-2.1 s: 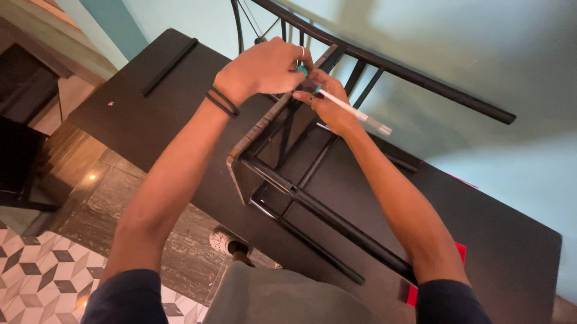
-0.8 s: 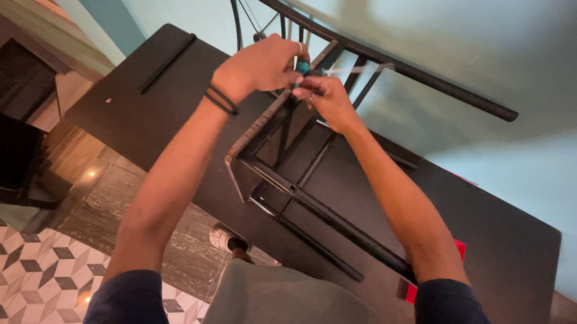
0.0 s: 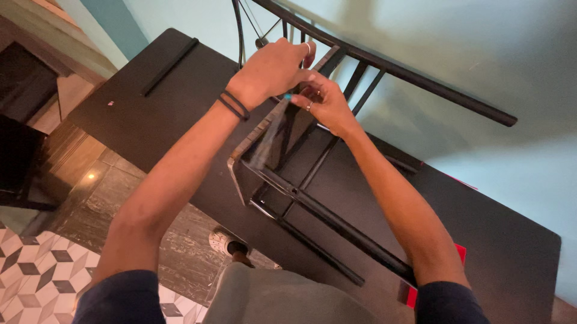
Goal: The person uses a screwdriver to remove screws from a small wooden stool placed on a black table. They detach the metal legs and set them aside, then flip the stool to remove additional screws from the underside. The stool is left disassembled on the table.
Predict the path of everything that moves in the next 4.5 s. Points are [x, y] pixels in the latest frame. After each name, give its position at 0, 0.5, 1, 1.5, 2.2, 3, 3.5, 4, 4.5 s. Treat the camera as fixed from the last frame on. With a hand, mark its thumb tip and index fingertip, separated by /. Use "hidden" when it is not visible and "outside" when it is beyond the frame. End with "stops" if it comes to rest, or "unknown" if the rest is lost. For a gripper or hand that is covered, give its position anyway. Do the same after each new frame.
teal and black T-handle screwdriver: [287, 98] [318, 72] [285, 92] [298, 66] [319, 73] [296, 75] [317, 91] [224, 85] [311, 94]
left hand: [313, 76]/[302, 63] [305, 78]/[303, 62] [311, 73]/[301, 55] [311, 73]/[288, 66] [306, 73]/[310, 65] [299, 79]/[301, 65] [302, 89]/[310, 73] [302, 77]/[290, 65] [315, 81]/[293, 63]

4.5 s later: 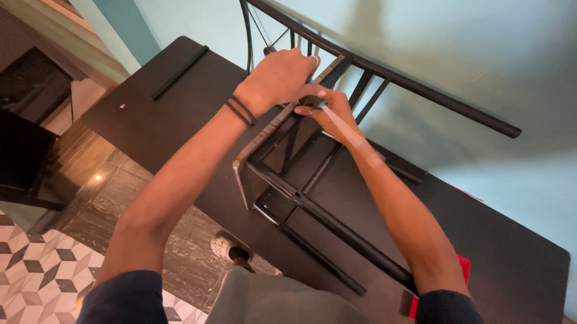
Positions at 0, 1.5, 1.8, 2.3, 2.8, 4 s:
teal and black T-handle screwdriver: [319, 103] [349, 57] [415, 172] outside [408, 289] [394, 261]
small black screw: hidden [366, 123] [443, 213] hidden hidden hidden
left hand: [323, 91]/[302, 72] [329, 62]/[334, 50] [399, 176]/[400, 158] outside [391, 279]/[390, 278] [380, 259]/[382, 258]
right hand: [297, 110]/[301, 100] [362, 129]/[367, 107] [449, 219]/[458, 214] outside [442, 315]/[440, 304] [425, 290]/[424, 281]

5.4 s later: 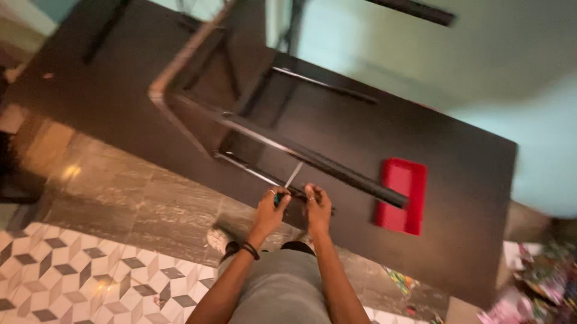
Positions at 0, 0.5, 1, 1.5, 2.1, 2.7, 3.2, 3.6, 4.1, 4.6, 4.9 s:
teal and black T-handle screwdriver: [285, 187] [164, 173] [119, 127] [138, 85] [133, 56] stops
small black screw: hidden hidden hidden hidden [131, 31] outside outside outside outside outside outside
left hand: [288, 195]/[285, 192] [172, 185]/[175, 183] [129, 143]/[134, 142] [144, 99]/[147, 98] [142, 57]/[146, 56] [174, 29]/[175, 29] [185, 26]/[182, 26] [183, 21]/[179, 21] [177, 28]/[174, 11] [178, 32]/[175, 14] [175, 28]/[172, 17]
right hand: [309, 187]/[307, 187] [195, 193]/[196, 188] [140, 154]/[149, 149] [149, 106]/[161, 107] [161, 71]/[170, 72] [181, 29]/[189, 31] [188, 23]/[196, 27] [189, 20]/[194, 21] [184, 17]/[190, 19] [190, 17]/[193, 20] [198, 38]/[199, 36]

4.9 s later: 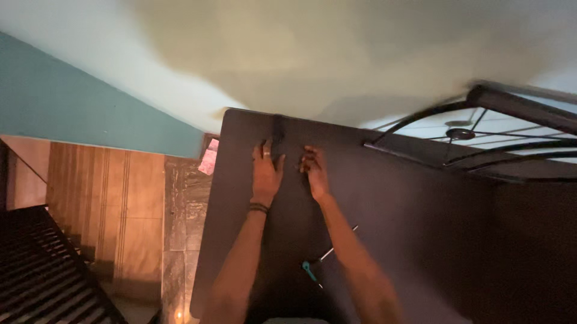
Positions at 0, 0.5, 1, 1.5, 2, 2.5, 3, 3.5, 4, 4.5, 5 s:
black metal chair with wooden seat: [532, 248] [532, 248] [532, 248] [532, 248] [532, 248] [532, 248] [532, 248] [532, 248] [551, 248] [556, 247] outside
small black screw: hidden hidden [323, 272] outside [394, 318] [339, 266] [324, 240] [340, 250] [331, 250] [331, 250] hidden
left hand: [282, 156]/[269, 140] [303, 236]/[298, 225] [331, 272]/[325, 261] outside/[409, 322] [394, 323]/[387, 312] [340, 273]/[330, 270] [323, 246]/[316, 242] [343, 248]/[330, 244] outside outside outside
right hand: [311, 155]/[305, 148] [311, 207]/[316, 196] [376, 283]/[374, 269] outside/[415, 309] [402, 322]/[399, 308] [372, 283]/[367, 272] [359, 262]/[356, 254] [381, 268]/[376, 265] outside/[498, 320] [460, 301]/[464, 295] outside

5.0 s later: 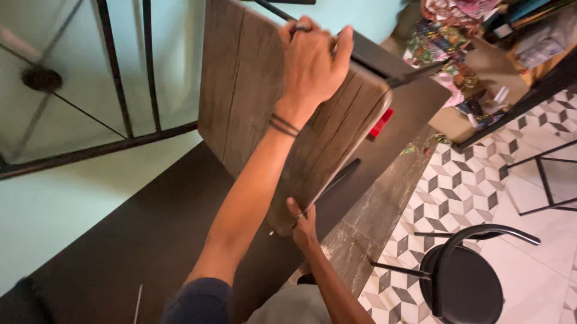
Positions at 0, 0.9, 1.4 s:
black metal chair with wooden seat: [279, 108] [301, 68] [290, 66]
left hand: [351, 32]/[336, 54] [362, 44]/[360, 2] [193, 115]/[189, 108]
right hand: [293, 202]/[296, 192] [326, 135]/[328, 131] [318, 111]/[341, 101]

